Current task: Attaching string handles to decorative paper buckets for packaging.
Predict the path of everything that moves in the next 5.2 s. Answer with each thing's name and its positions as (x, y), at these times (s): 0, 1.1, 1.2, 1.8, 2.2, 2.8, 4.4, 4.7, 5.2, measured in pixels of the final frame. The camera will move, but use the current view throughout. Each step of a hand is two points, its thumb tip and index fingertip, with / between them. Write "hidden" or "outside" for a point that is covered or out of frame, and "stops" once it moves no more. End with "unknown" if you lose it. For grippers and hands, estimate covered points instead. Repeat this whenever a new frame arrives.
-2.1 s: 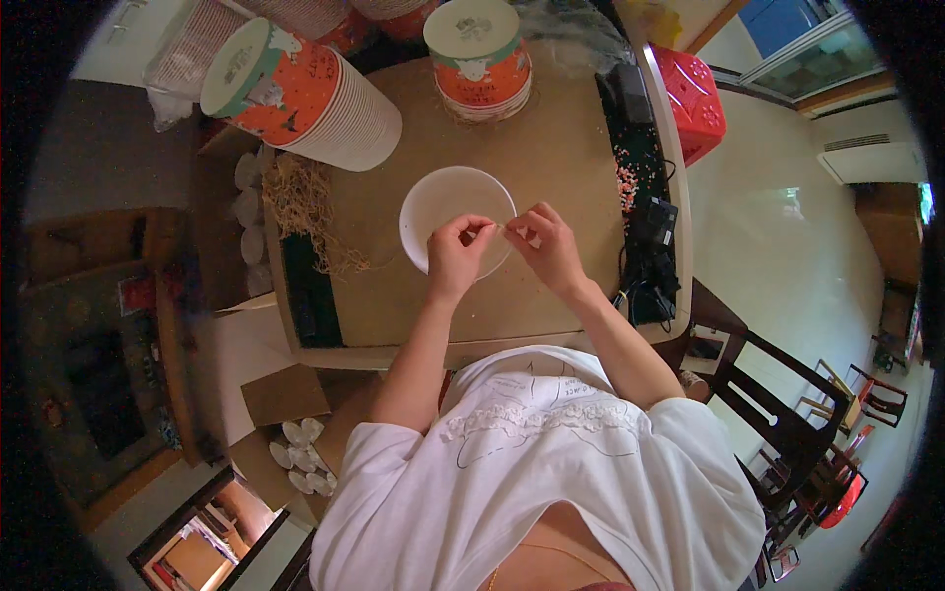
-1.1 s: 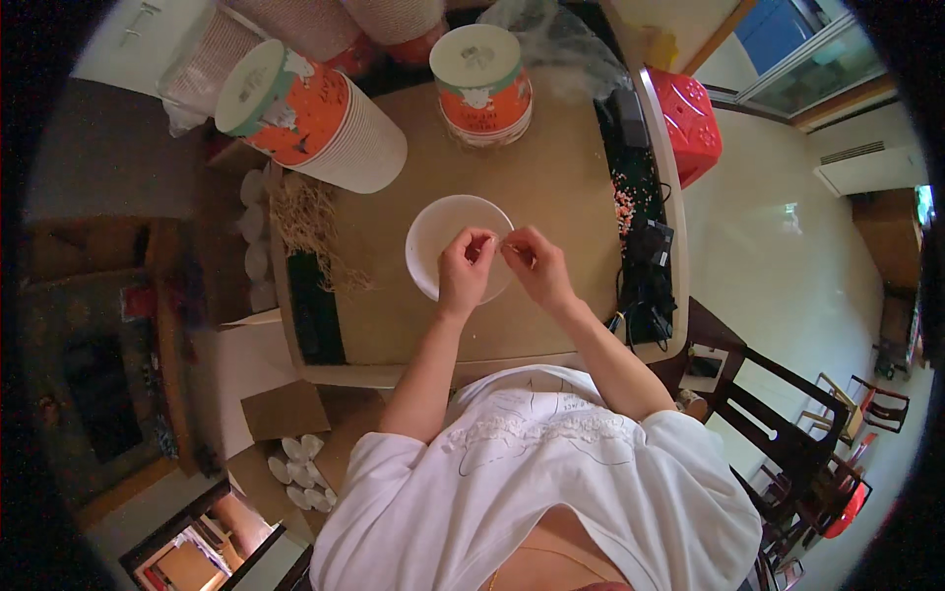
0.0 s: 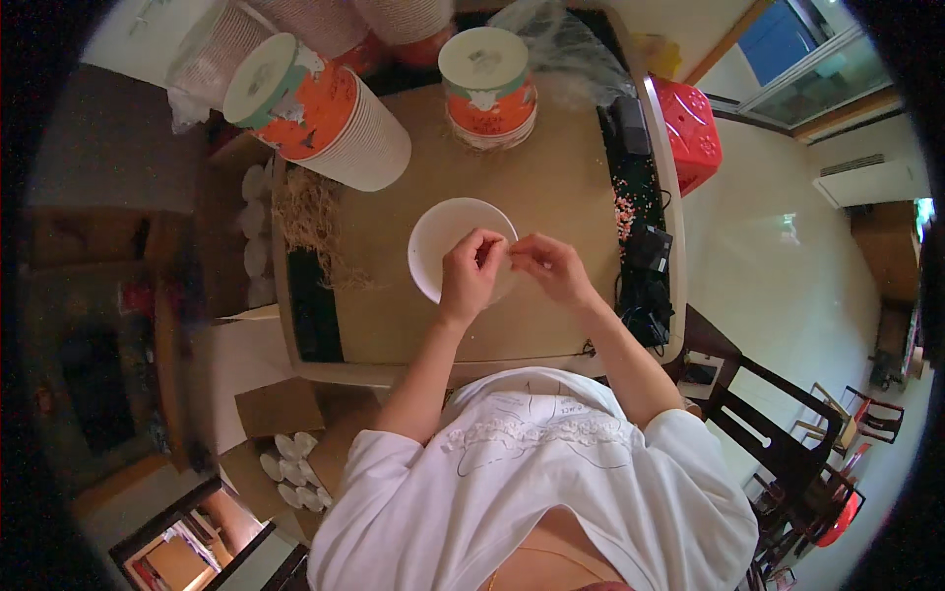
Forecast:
orange paper bucket: (461, 250) (462, 250) (462, 252) (465, 249) (467, 258) (530, 229) (519, 226) stops
tan twine string: (508, 248) (518, 264) (518, 264) (523, 272) (510, 280) (478, 271) (511, 294) (514, 291) (527, 300)
left hand: (499, 243)/(499, 243) (515, 267)/(508, 265) (515, 267)/(508, 266) (511, 283)/(506, 286) (491, 271)/(487, 270) (460, 294)/(457, 292) (511, 319)/(510, 321) (499, 302)/(499, 300) (512, 281)/(519, 270)
right hand: (516, 260)/(513, 253) (524, 272)/(524, 261) (523, 273)/(524, 262) (533, 265)/(534, 255) (525, 245)/(525, 230) (514, 180)/(502, 176) (568, 283)/(563, 286) (546, 300)/(544, 303) (537, 310)/(538, 310)

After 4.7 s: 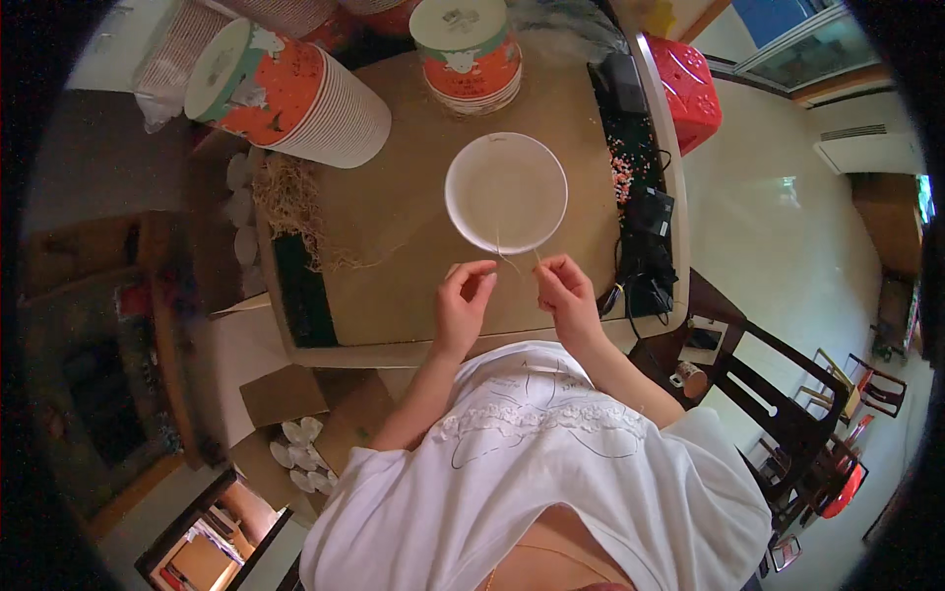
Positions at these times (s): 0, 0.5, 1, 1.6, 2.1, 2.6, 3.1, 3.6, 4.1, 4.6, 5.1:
orange paper bucket: (506, 194) (507, 191) (521, 193) (481, 196) (474, 213) (470, 218) (471, 217) (475, 218) (472, 220) (470, 217) (464, 216)
tan twine string: (506, 262) (521, 271) (527, 215) (511, 229) (527, 237) (518, 218) (514, 215) (520, 213) (514, 215) stops
left hand: (492, 274)/(491, 272) (504, 252)/(511, 240) (508, 211)/(509, 204) (511, 232)/(517, 212) (519, 238)/(523, 230) (518, 229)/(514, 229) (512, 226)/(503, 223) (502, 218)/(487, 194) (515, 229)/(512, 230) (521, 226)/(515, 225) (502, 210)/(506, 220)
right hand: (542, 270)/(540, 273) (532, 281)/(534, 281) (543, 228)/(548, 223) (531, 226)/(535, 223) (534, 237)/(536, 231) (533, 212)/(525, 210) (525, 217)/(524, 213) (523, 214)/(523, 210) (521, 209)/(522, 205) (523, 214)/(521, 212) (522, 221)/(517, 213)

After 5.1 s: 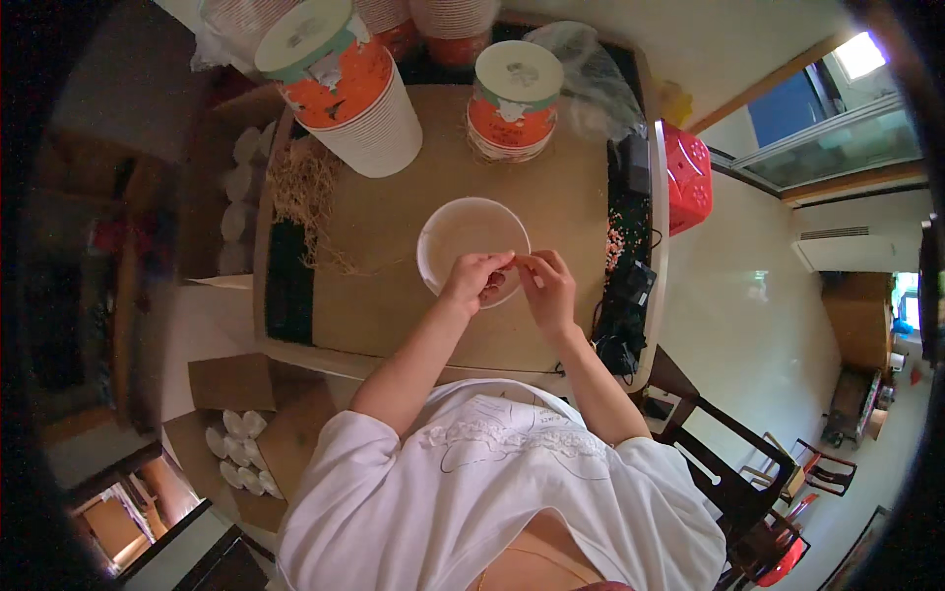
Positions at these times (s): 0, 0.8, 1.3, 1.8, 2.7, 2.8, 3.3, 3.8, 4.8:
orange paper bucket: (472, 251) (472, 250) (476, 246) (483, 248) (475, 259) (474, 267) (487, 299) (501, 286) (530, 92)
tan twine string: (515, 259) (515, 260) (510, 261) (504, 259) (525, 277) (529, 278) (528, 288) (545, 254) hidden
left hand: (508, 253)/(510, 264) (506, 261)/(509, 260) (501, 255)/(502, 255) (494, 247)/(495, 247) (517, 278)/(514, 275) (521, 279)/(518, 276) (508, 294)/(510, 283) (448, 252)/(452, 263) (481, 81)/(449, 29)
right hand: (524, 268)/(522, 259) (520, 266)/(520, 263) (516, 267)/(517, 262) (517, 265)/(518, 262) (530, 281)/(533, 276) (533, 282)/(537, 277) (532, 281)/(533, 268) (551, 252)/(551, 252) (613, 99)/(606, 54)

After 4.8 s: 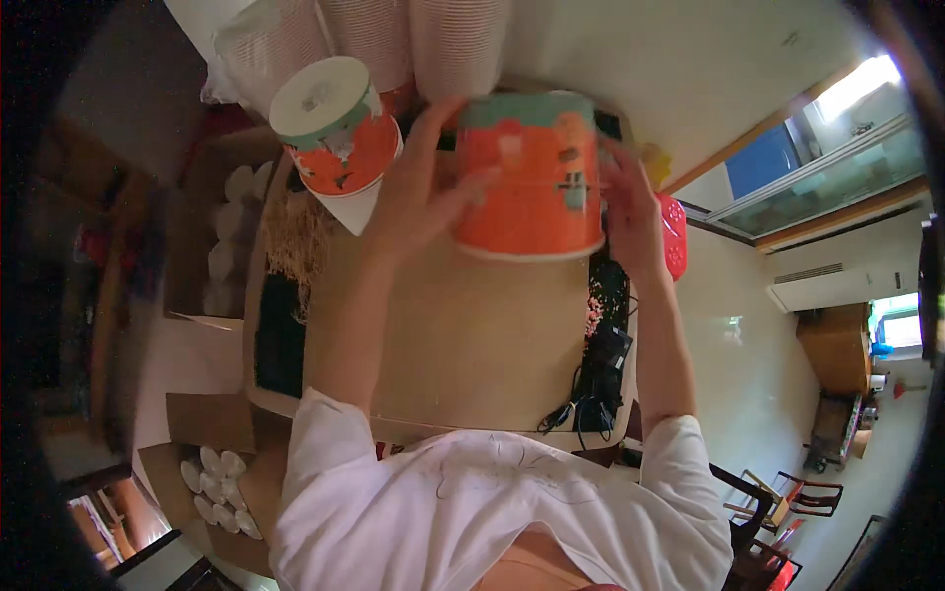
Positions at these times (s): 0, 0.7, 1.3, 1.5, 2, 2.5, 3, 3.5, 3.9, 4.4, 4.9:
orange paper bucket: (527, 177) (506, 165) stops
orange paper bucket: (335, 126) (332, 113) (294, 73) (235, 53) (481, 328) (485, 322) (484, 322) (484, 322) (484, 322) (485, 320) (475, 321)
tan twine string: hidden hidden hidden hidden hidden (337, 324) (458, 380) (458, 384) (515, 383) (498, 381) (491, 377)
left hand: (487, 171)/(458, 111) (384, 145)/(387, 111) (227, 75)/(221, 63) (144, 132)/(137, 106) (422, 360)/(427, 344) (380, 333)/(375, 325) (459, 392)/(457, 387) (448, 398)/(445, 394) (423, 371)/(432, 358) (485, 336)/(489, 327) (478, 339)/(478, 329)
right hand: (604, 190)/(602, 147) (558, 294)/(551, 281) (542, 313)/(533, 302) (523, 290)/(520, 265) (535, 330)/(527, 325) (540, 326)/(543, 310) (471, 378)/(464, 374) (492, 385)/(486, 382) (540, 385)/(538, 387) (520, 344)/(520, 339) (509, 346)/(508, 339)

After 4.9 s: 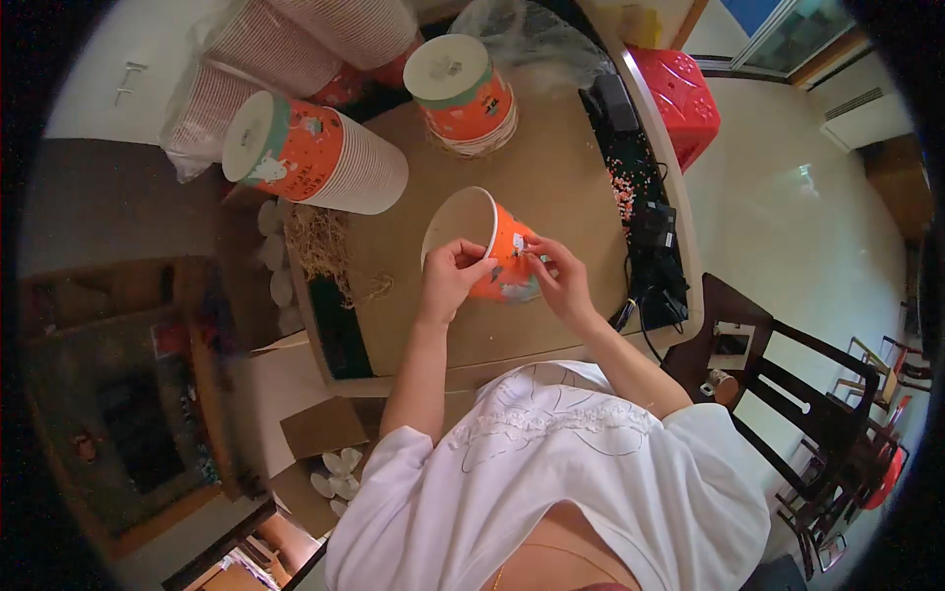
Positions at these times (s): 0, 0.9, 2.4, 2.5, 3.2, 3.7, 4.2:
orange paper bucket: (484, 245) (492, 255) (493, 222) (493, 220) (482, 216) (482, 218) (493, 217)
tan twine string: (523, 297) (518, 248) (513, 301) (513, 301) (512, 301) (508, 299) (516, 297)
left hand: (491, 263)/(488, 253) (472, 277)/(483, 242) (508, 252)/(514, 228) (507, 251)/(512, 228) (509, 250)/(514, 227) stops
right hand: (531, 259)/(528, 251) (530, 259)/(529, 249) (531, 268)/(531, 259) (531, 268)/(531, 259) (530, 260)/(526, 252) (529, 237)/(531, 238) (540, 245)/(536, 253)

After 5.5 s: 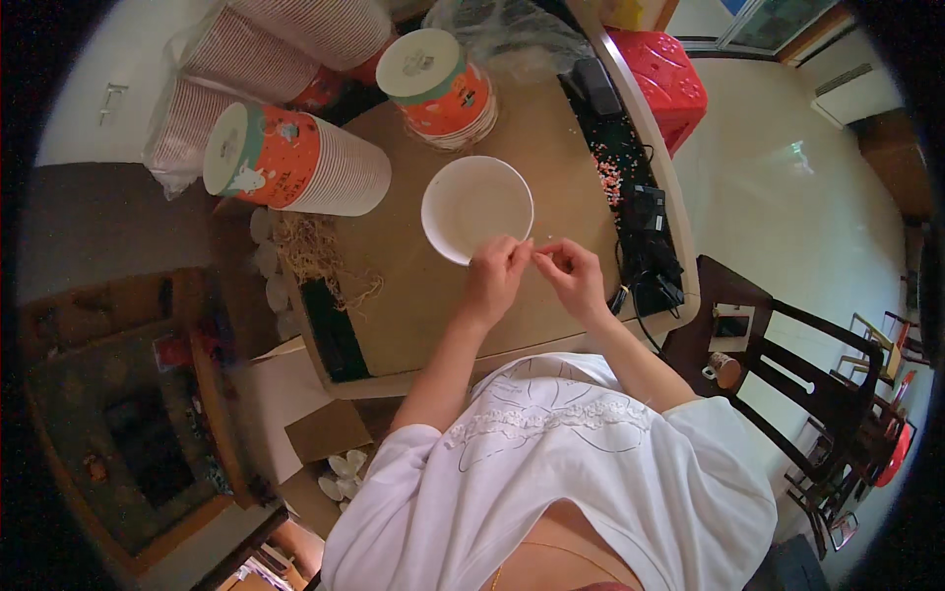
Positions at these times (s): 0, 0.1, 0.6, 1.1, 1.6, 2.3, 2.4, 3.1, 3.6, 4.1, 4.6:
orange paper bucket: (477, 211) (477, 210) (453, 205) (457, 209) (459, 210) (461, 231) (461, 228) (469, 236) (464, 220) (469, 215) (471, 227)
tan twine string: (533, 251) (527, 282) (498, 292) (498, 292) (499, 292) (505, 287) (503, 287) (509, 232) (505, 238) (510, 234) (517, 242)
left hand: (525, 250)/(518, 252) (521, 240)/(519, 232) (480, 232)/(483, 211) (484, 240)/(493, 212) (489, 239)/(496, 215) (502, 231)/(503, 229) (502, 226)/(501, 228) (513, 232)/(501, 228) (508, 252)/(512, 242) (515, 239)/(509, 237) (516, 242)/(520, 246)
right hand: (536, 258)/(539, 259) (539, 242)/(542, 242) (502, 216)/(506, 211) (501, 230)/(505, 224) (501, 236)/(508, 228) (517, 234)/(520, 229) (520, 240)/(523, 233) (512, 233)/(511, 226) (513, 219)/(508, 220) (518, 229)/(516, 222) (524, 240)/(524, 238)

